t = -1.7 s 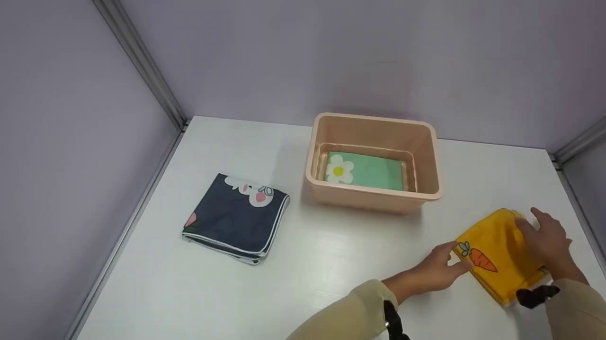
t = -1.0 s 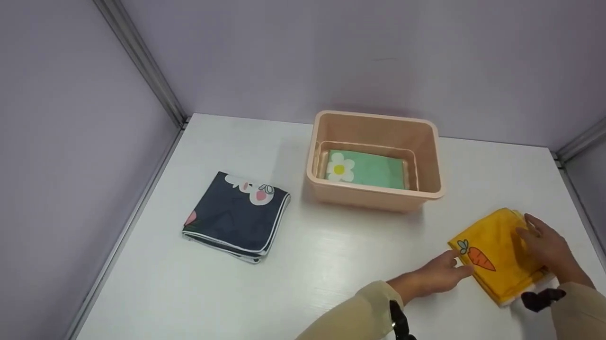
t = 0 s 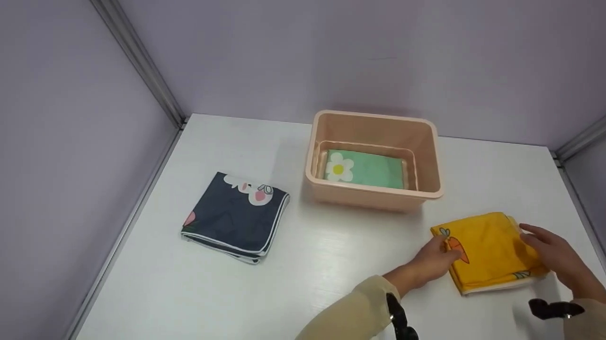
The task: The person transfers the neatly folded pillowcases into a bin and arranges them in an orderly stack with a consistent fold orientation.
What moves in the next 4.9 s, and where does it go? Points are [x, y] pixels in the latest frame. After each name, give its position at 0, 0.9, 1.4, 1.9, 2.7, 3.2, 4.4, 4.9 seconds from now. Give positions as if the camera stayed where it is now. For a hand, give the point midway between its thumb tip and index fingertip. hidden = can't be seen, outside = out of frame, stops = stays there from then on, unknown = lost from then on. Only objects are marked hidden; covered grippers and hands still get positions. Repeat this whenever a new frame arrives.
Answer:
yellow carrot-print folded pillowcase: [488, 251] [483, 252] [480, 253] [479, 254] [480, 251] [476, 253] [470, 255] [470, 254]
left hand: [453, 242] [452, 235] [450, 241] [448, 240] [443, 237] stops
right hand: [522, 226] [522, 235] [514, 238] [513, 238] [515, 239] [516, 241] [497, 249] [498, 250]

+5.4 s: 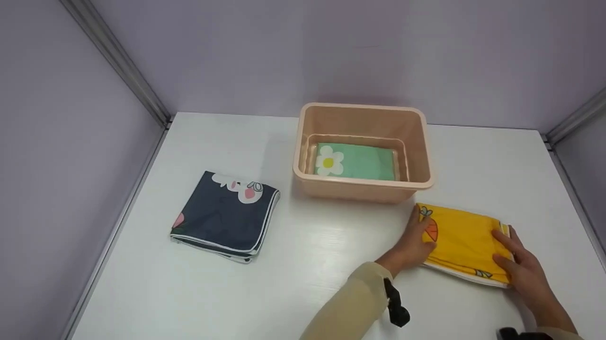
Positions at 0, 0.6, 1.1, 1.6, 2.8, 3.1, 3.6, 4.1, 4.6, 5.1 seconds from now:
yellow carrot-print folded pillowcase: [463, 243] [464, 244] [465, 244] [473, 241] [489, 239] [494, 236] [503, 230] [508, 225] [512, 222] [505, 222]
left hand: [433, 226] [433, 227] [434, 226] [441, 225] [455, 219] [459, 217] [466, 210] [469, 205] [472, 202] [465, 201]
right hand: [490, 236] [491, 236] [492, 236] [499, 234] [516, 231] [520, 230] [531, 223] [539, 217] [542, 214] [538, 211]

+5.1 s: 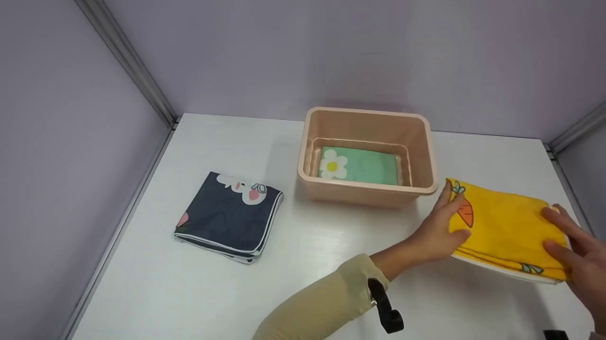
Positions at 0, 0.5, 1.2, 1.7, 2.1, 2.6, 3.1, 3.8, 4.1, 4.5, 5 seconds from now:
yellow carrot-print folded pillowcase: [506, 230] [499, 229] [485, 227] [463, 230] [450, 230] [432, 232] [411, 233] [388, 235] [382, 234] [381, 232] [381, 228]
left hand: [467, 208] [460, 207] [446, 206] [422, 210] [411, 209] [394, 212] [376, 215] [352, 220] [346, 221] [344, 220] [342, 215]
right hand: [539, 220] [531, 220] [519, 221] [498, 223] [488, 222] [468, 225] [450, 225] [426, 227] [423, 225] unknown

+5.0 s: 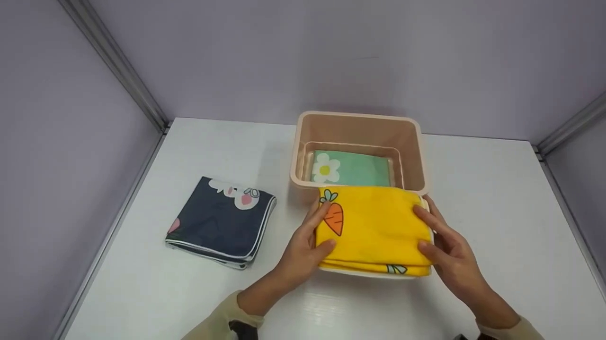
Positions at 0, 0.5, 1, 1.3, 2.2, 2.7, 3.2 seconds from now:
yellow carrot-print folded pillowcase: [373, 230] [373, 223] [374, 215] [374, 211] [375, 197] [373, 190] [373, 184]
left hand: [335, 218] [336, 209] [336, 201] [335, 198] [337, 184] [334, 177] [335, 168]
right hand: [414, 222] [415, 215] [414, 207] [412, 203] [414, 188] [410, 182] [409, 174]

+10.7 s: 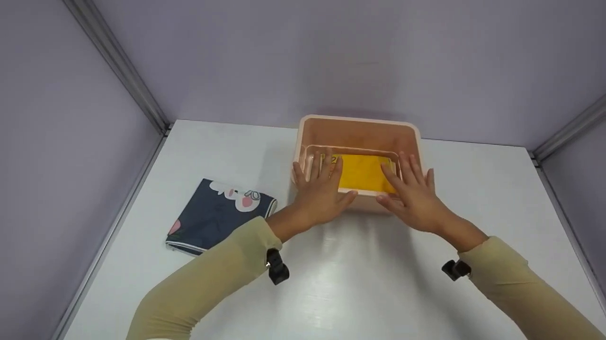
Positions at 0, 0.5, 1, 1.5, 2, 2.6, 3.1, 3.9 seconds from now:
left hand: [349, 173] [349, 185] [344, 196] [335, 209] [327, 220] [317, 226] [302, 225] [270, 214]
right hand: [379, 178] [376, 193] [374, 203] [368, 217] [359, 228] [347, 236] [336, 240] [321, 244]

